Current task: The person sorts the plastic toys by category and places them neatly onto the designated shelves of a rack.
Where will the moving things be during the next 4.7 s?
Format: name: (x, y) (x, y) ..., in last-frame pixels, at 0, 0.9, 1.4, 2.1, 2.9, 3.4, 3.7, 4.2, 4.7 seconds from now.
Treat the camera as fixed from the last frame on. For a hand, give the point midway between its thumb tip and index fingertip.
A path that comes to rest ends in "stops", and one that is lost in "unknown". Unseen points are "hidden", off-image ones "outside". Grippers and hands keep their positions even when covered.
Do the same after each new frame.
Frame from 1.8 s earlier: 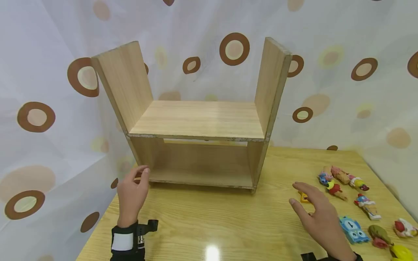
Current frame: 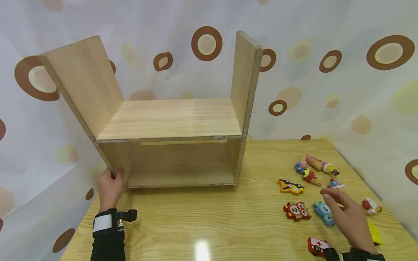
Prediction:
wooden two-tier shelf rack: (172, 129) (194, 133) (212, 135) (231, 138) stops
left hand: (129, 165) (146, 171) (160, 172) (173, 172) stops
right hand: (324, 189) (328, 199) (336, 203) (342, 205) (330, 198) (328, 209) (325, 211) (321, 209) (322, 202)

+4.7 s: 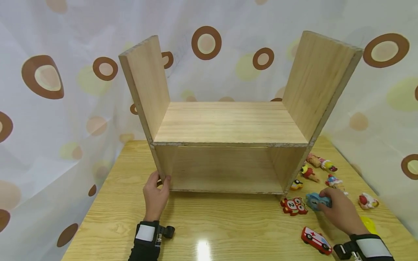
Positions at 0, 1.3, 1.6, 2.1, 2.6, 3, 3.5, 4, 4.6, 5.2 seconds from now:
blue owl toy with number 1: (318, 202) (269, 173) (247, 171) (219, 163) (196, 164) (184, 173) (177, 177) stops
right hand: (319, 197) (269, 168) (247, 165) (222, 156) (198, 159) (186, 168) (180, 171) (184, 169) (211, 168) (260, 172)

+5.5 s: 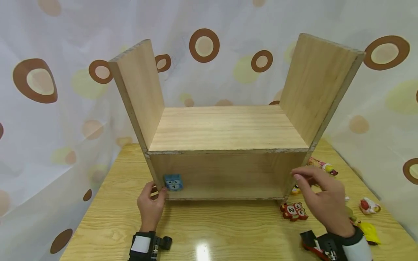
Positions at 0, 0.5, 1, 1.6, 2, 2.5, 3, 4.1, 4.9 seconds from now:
red owl toy with number 2: (294, 211) (294, 211) (294, 211) (293, 210) (294, 209) (296, 208) (315, 195) (258, 185) (208, 178)
right hand: (295, 172) (332, 174) (312, 192) (295, 202) (295, 205) (296, 199) (316, 183) (258, 177) (211, 171)

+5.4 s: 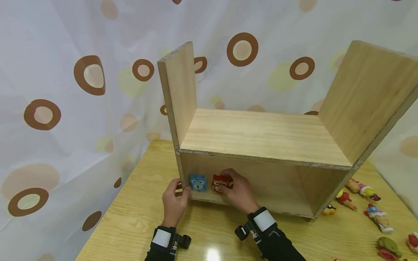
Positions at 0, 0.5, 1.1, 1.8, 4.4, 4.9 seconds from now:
right hand: (224, 179) (220, 179) (220, 179) (258, 183) unknown

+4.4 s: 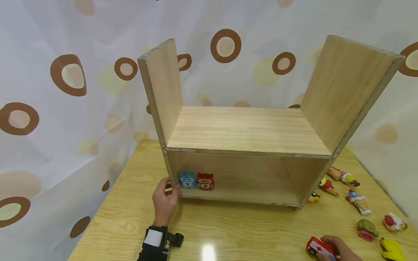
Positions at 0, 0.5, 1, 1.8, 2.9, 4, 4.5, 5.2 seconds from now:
red and white toy ambulance: hidden (290, 218) (266, 186) (237, 182) (225, 185) stops

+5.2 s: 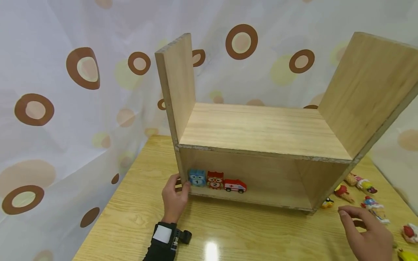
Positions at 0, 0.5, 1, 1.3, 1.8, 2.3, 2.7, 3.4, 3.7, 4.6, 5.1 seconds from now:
yellow toy car: (328, 203) (328, 203) (328, 203) (326, 203) (332, 203) (340, 203) (346, 203) (351, 200) (355, 198) (273, 191) (267, 189)
right hand: (339, 205) (326, 202) (321, 197) (318, 197) (317, 195) unknown

